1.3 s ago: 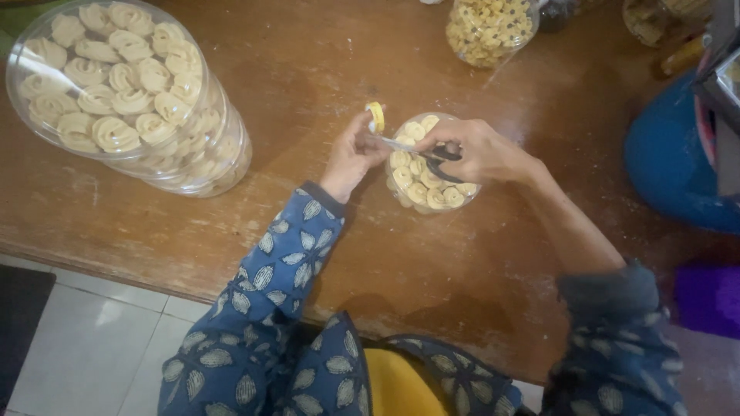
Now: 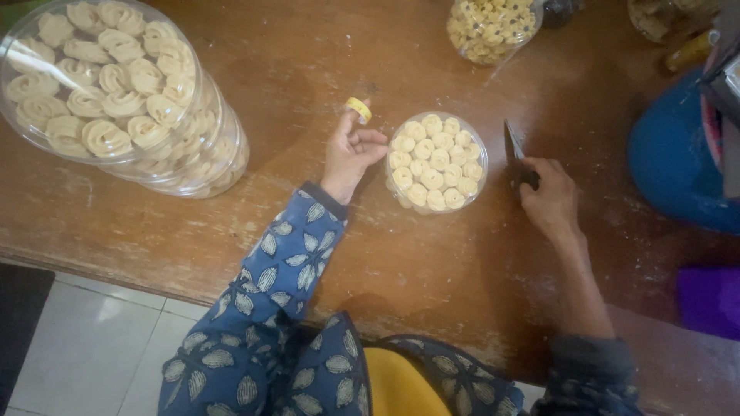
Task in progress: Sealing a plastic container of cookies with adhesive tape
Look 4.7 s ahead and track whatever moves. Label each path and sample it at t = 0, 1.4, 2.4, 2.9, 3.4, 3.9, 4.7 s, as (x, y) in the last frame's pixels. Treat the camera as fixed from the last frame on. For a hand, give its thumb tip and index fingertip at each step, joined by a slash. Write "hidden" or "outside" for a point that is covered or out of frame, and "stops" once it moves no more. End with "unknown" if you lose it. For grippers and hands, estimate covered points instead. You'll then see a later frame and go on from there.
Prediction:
small yellow tape roll: (358, 110) (377, 110) hidden hidden hidden (453, 42) outside
round clear cookie container: (436, 163) (441, 159) (516, 0) outside outside outside hidden
round clear cookie container: (102, 82) (102, 82) (102, 82) (102, 82) (102, 82) (102, 82) (117, 96)
left hand: (388, 151)/(365, 102) (392, 145)/(377, 110) outside outside outside (467, 86)/(454, 34) outside
right hand: (525, 185)/(524, 160) (494, 167)/(500, 140) outside outside outside (410, 26)/(399, 20) (141, 43)/(150, 13)

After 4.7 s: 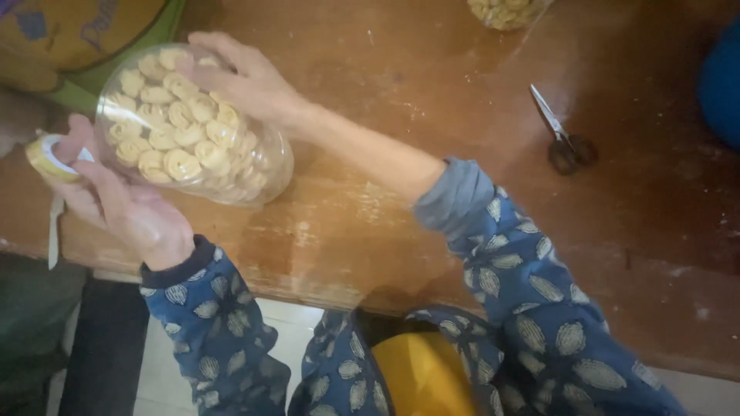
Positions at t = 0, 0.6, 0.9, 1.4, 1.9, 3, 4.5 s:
small yellow tape roll: (58, 157) (80, 146) (167, 133) (405, 117) (422, 114) (433, 178) (435, 183)
round clear cookie container: (173, 116) (183, 123) (264, 116) (455, 133) (473, 127) stops
left hand: (82, 165)/(71, 145) (125, 154)/(80, 130) (217, 144)/(178, 121) (422, 133)/(401, 108) (449, 136)/(421, 110) (444, 198)/(435, 185) (447, 200)/(439, 194)
right hand: (184, 64)/(188, 39) (193, 83)/(191, 46) (296, 87)/(295, 34) (483, 110)/(488, 85) (493, 103)/(497, 73) (443, 194)/(436, 162) (443, 196)/(443, 174)

